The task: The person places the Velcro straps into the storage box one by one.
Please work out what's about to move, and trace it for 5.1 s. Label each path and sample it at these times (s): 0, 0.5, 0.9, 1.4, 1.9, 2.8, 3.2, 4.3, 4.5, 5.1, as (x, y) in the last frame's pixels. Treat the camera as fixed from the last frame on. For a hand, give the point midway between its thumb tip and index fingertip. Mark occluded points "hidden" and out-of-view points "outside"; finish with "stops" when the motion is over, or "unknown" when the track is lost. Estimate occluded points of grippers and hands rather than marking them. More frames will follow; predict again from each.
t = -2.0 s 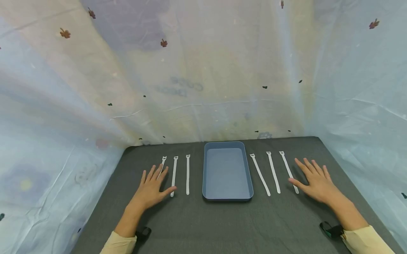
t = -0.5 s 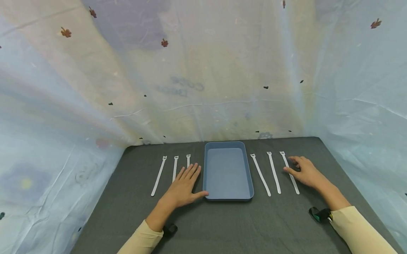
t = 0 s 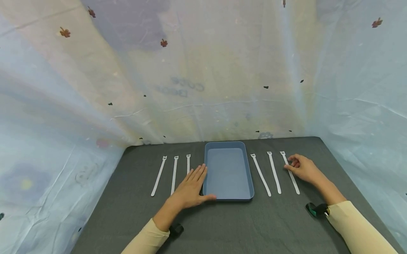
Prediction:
white Velcro strap: (291, 174) (291, 174) (291, 174) (290, 173) (291, 173) (295, 171) (291, 169) (268, 165) (261, 164) (244, 162)
right hand: (285, 164) (286, 162) (285, 162) (284, 163) (286, 163) (286, 157) (283, 158) (264, 157) (259, 157) (241, 156)

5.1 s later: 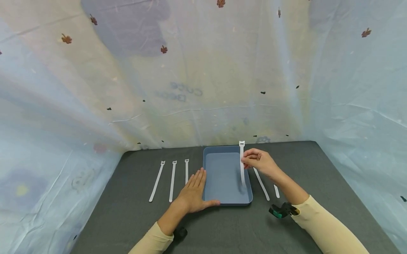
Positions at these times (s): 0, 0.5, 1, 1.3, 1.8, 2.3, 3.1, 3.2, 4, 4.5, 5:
white Velcro strap: (242, 165) (225, 171) (218, 171) (215, 172) (214, 174) (211, 175) stops
right hand: (240, 159) (224, 163) (216, 164) (213, 164) (211, 164) (209, 166) stops

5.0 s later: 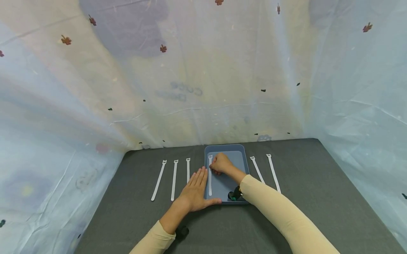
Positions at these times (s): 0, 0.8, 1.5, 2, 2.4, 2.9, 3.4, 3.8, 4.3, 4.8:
right hand: (209, 168) (212, 162) (234, 161) (255, 161) (265, 165) (271, 166) stops

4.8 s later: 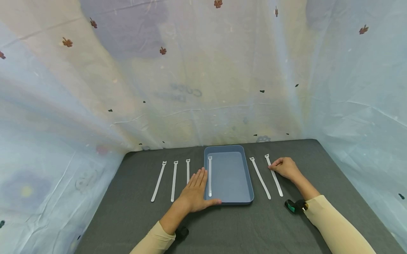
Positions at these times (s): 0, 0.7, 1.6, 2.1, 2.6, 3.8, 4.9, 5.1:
white Velcro strap: (275, 176) (273, 175) (263, 167) (249, 166) (238, 166) (219, 175) stops
right hand: (270, 168) (268, 166) (256, 157) (247, 158) (237, 158) (216, 167) stops

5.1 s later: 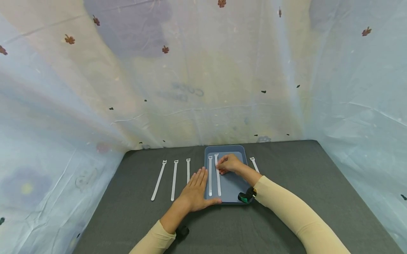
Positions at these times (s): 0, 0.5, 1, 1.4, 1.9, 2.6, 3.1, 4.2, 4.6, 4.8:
right hand: (215, 167) (214, 168) (215, 169) (215, 169) (215, 169) (215, 167) (223, 161) (254, 164) (257, 167) (257, 167)

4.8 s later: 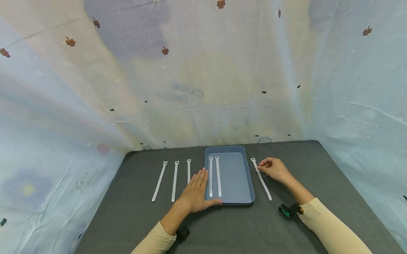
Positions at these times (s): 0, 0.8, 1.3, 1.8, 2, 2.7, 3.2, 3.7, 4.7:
white Velcro strap: (261, 179) (261, 179) (261, 180) (262, 179) (263, 179) (266, 178) (268, 175) (266, 175) (250, 169)
right hand: (258, 167) (256, 168) (255, 168) (255, 169) (255, 169) (257, 168) (260, 165) (257, 163) (247, 159)

